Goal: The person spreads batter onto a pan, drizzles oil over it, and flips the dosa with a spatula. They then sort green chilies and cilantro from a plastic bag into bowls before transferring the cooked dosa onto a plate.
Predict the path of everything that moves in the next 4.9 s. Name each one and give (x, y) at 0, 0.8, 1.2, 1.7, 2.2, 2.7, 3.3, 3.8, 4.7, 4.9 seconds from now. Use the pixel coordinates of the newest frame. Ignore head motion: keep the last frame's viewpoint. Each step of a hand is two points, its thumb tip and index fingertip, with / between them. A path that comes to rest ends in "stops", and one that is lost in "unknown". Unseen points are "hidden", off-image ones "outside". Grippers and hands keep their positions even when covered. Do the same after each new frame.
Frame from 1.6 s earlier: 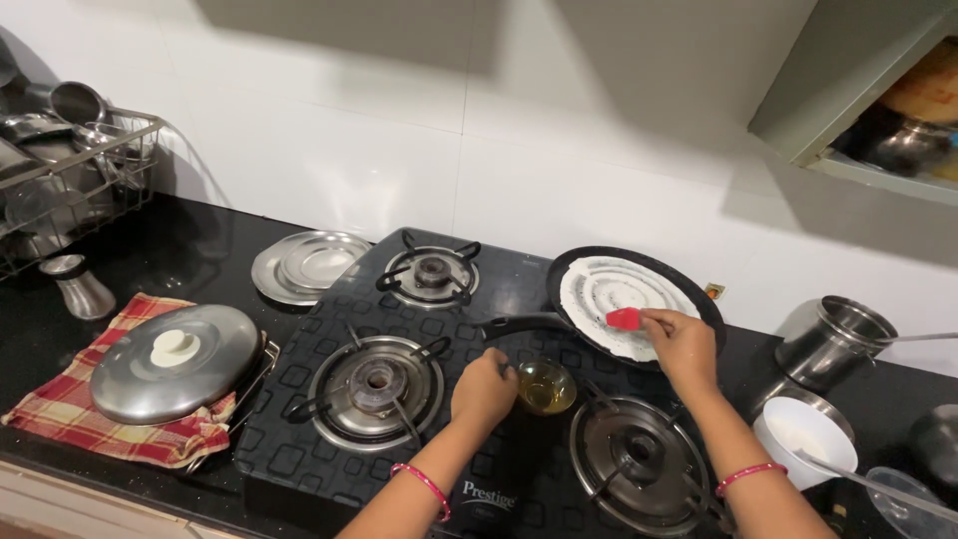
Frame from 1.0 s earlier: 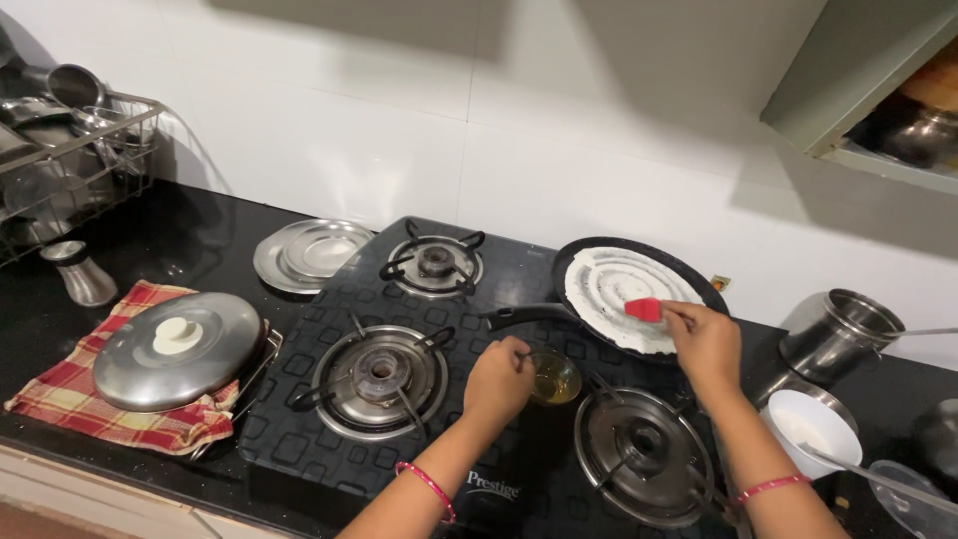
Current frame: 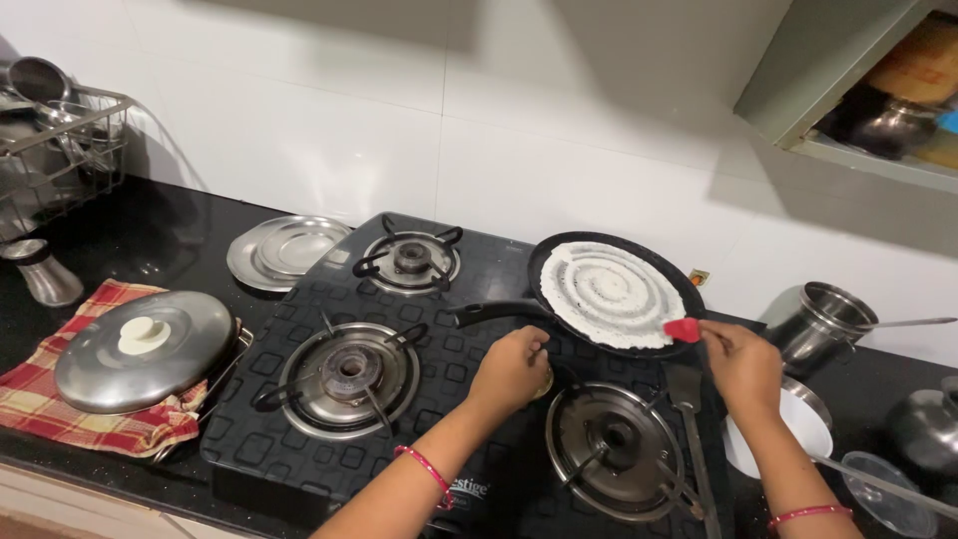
red silicone oil brush: (686, 329) (695, 310) (709, 281) (555, 365) (499, 384) (499, 384) (499, 384) (499, 384) hidden hidden
left hand: (544, 352)/(543, 338) (530, 337)/(531, 323) (527, 332)/(527, 318) (490, 364)/(492, 354) (477, 397)/(479, 382) (509, 441)/(516, 422) (555, 490)/(568, 444) outside unknown
right hand: (702, 334)/(702, 323) (712, 306)/(712, 299) (730, 286)/(729, 280) (581, 357)/(580, 351) (549, 387)/(556, 384) (629, 455)/(639, 470) (689, 536)/(710, 521) outside unknown

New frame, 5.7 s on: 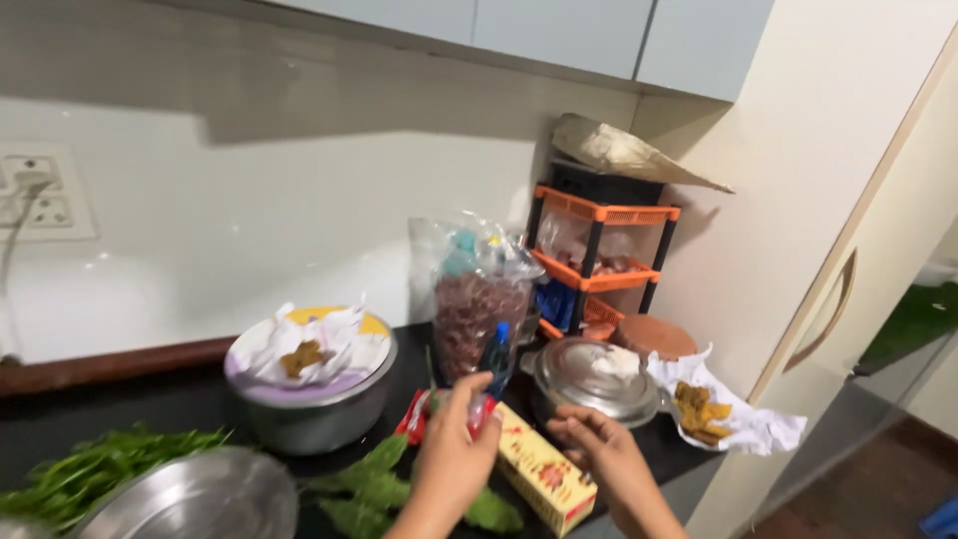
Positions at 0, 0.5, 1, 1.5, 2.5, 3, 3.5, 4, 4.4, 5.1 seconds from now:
blue plastic bag: (557, 304) (557, 304) (557, 304) (535, 311) (641, 268) (667, 230) (648, 223) (487, 347) outside outside
left hand: (496, 410)/(484, 374) (568, 348)/(560, 326) (565, 310)/(557, 296) (567, 308)/(558, 298) (594, 306)/(563, 296) (627, 302)/(592, 279) (601, 283)/(549, 243) (430, 493)/(404, 447) outside outside
right hand: (569, 421)/(558, 411) (594, 342)/(588, 333) (612, 326)/(607, 316) (553, 329)/(552, 330) (666, 274)/(665, 265) (704, 239)/(692, 223) unknown

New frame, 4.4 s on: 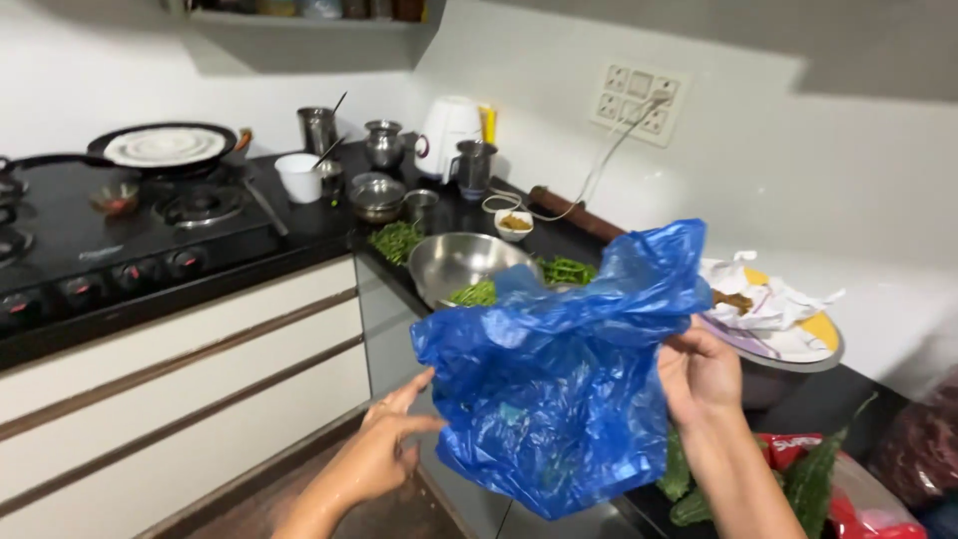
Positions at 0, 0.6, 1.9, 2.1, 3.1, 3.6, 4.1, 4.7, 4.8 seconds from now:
blue plastic bag: (557, 382) (553, 437) (469, 453) (450, 421) (451, 465) (412, 473) (395, 465) (382, 395) (371, 383)
left hand: (413, 456)/(443, 435) (488, 446)/(473, 416) (447, 406)/(445, 400) (447, 412)/(442, 408) (395, 387)/(397, 381) (424, 389)/(417, 375) (288, 469)/(319, 449) (297, 456)/(287, 382) (287, 436)/(290, 371)
right hand: (682, 332)/(665, 291) (631, 374)/(628, 372) (501, 432)/(475, 419) (456, 448)/(468, 399) (512, 533)/(500, 506) (449, 468)/(451, 408) (440, 488)/(444, 424) (418, 428)/(419, 374) (420, 419)/(415, 366)

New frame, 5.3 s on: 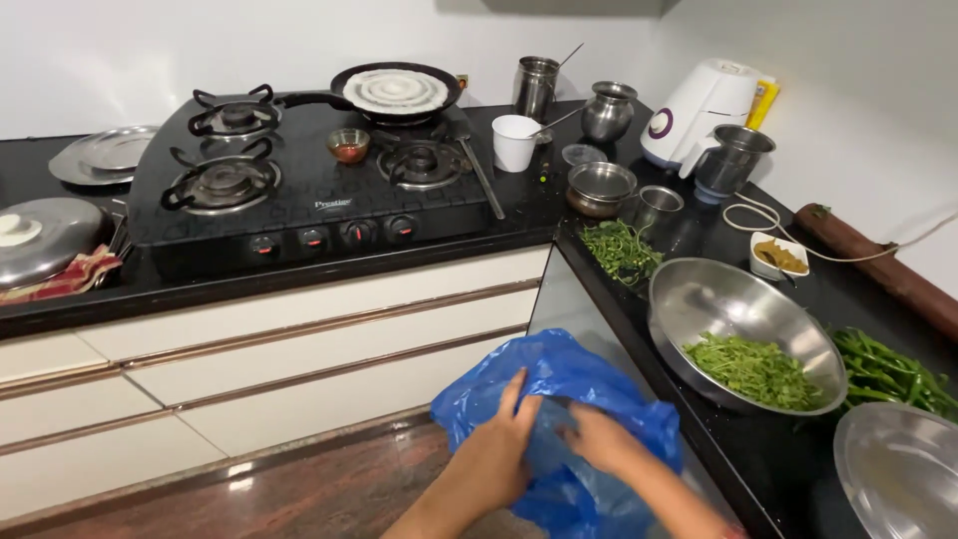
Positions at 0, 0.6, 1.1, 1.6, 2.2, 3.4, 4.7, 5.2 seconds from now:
blue plastic bag: (557, 427) (589, 417) (639, 426) (672, 447) (631, 415) (527, 303) (549, 283) (568, 325)
left hand: (514, 469)/(532, 392) (486, 438)/(503, 339) (523, 427)/(560, 343) (541, 435)/(592, 355) (613, 440)/(688, 384) (509, 283)/(527, 225) (516, 265)/(559, 201) (537, 298)/(571, 230)
right hand: (559, 436)/(563, 401) (531, 384)/(520, 382) (557, 386)/(550, 393) (602, 402)/(589, 397) (555, 378)/(547, 372) (629, 209)/(632, 215) (661, 370)/(648, 350) (758, 440)/(769, 452)

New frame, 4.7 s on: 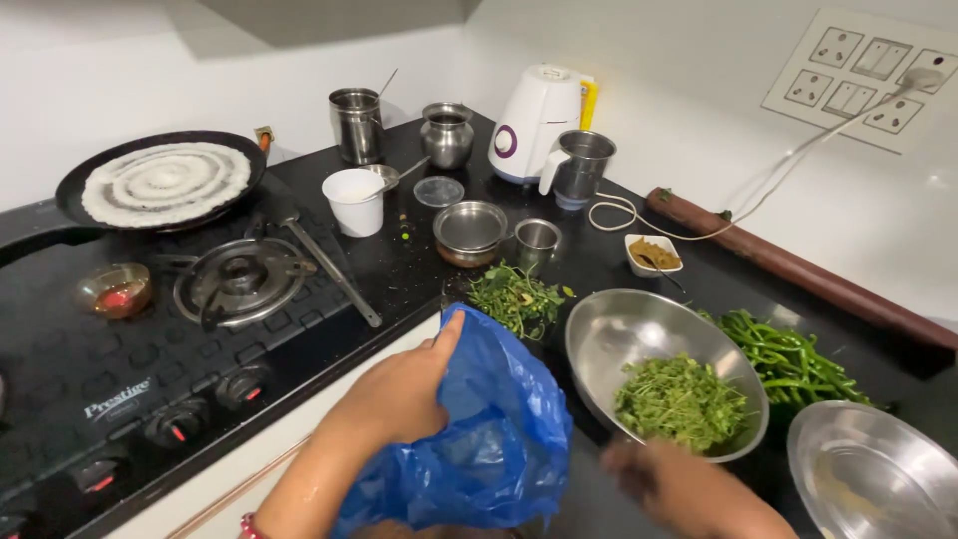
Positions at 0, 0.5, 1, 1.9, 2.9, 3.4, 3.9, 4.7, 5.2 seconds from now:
blue plastic bag: (479, 427) (519, 471) (544, 492) outside (786, 373) (700, 351) (702, 372) (716, 401) (689, 397)
wide steel bowl of chopped greens: (666, 374) (666, 374) (666, 374) (697, 294) (885, 285) (771, 292) (760, 294) stops
steel pot covered with a steel plate: (876, 475) (876, 475) (876, 475) (876, 475) (876, 475) (876, 475) (876, 475) outside outside
left hand: (429, 416)/(455, 308) (471, 454)/(481, 339) (494, 481)/(507, 367) outside/(457, 447) (686, 366)/(719, 238) (621, 363)/(671, 293) (640, 341)/(676, 263) (684, 353)/(705, 275) (675, 364)/(701, 280)
right hand: (631, 473)/(608, 450) (713, 470)/(722, 473) (673, 501)/(667, 485) (761, 395)/(713, 398) (938, 324)/(896, 327) (796, 302)/(770, 312) (814, 324)/(803, 321) (841, 519)/(834, 487) (754, 451)/(734, 427)

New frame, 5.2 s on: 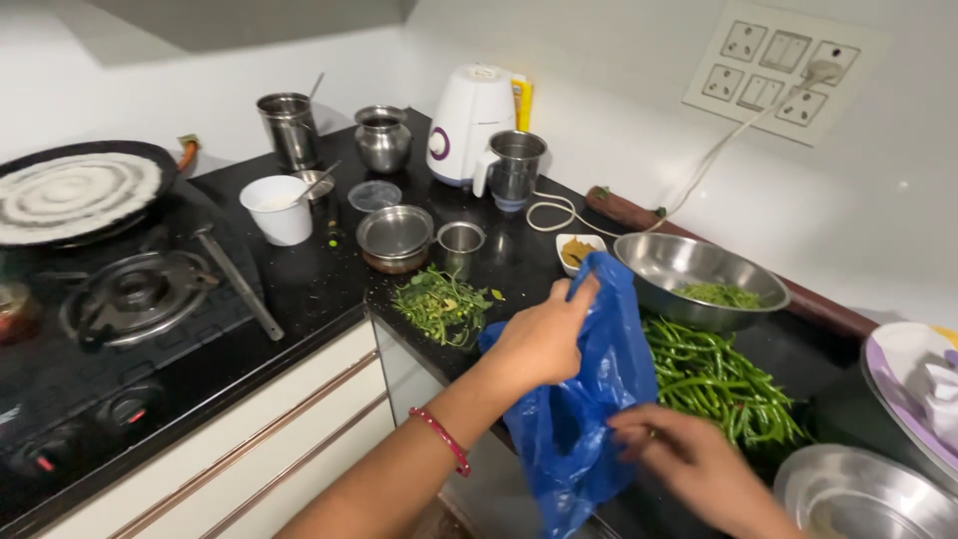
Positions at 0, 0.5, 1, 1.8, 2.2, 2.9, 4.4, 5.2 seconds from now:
blue plastic bag: (584, 389) (542, 346) (523, 345) (522, 354) (519, 351) (518, 349) (523, 326) (464, 274)
bunch of green chilies: (716, 382) (716, 382) (716, 382) (668, 362) (672, 374) (664, 367) (693, 379) hidden
left hand: (565, 357)/(591, 271) (554, 405)/(603, 339) (571, 332)/(579, 319) (547, 343)/(568, 295) (555, 342)/(572, 290) (543, 352)/(562, 292) (577, 340)/(583, 301) (181, 293)/(171, 281)
right hand: (648, 440)/(634, 417) (603, 324)/(605, 305) (669, 346)/(689, 334) (663, 387)/(707, 330) (679, 379)/(710, 341) (689, 367)/(703, 329) (610, 323)/(600, 312) (311, 323)/(311, 299)

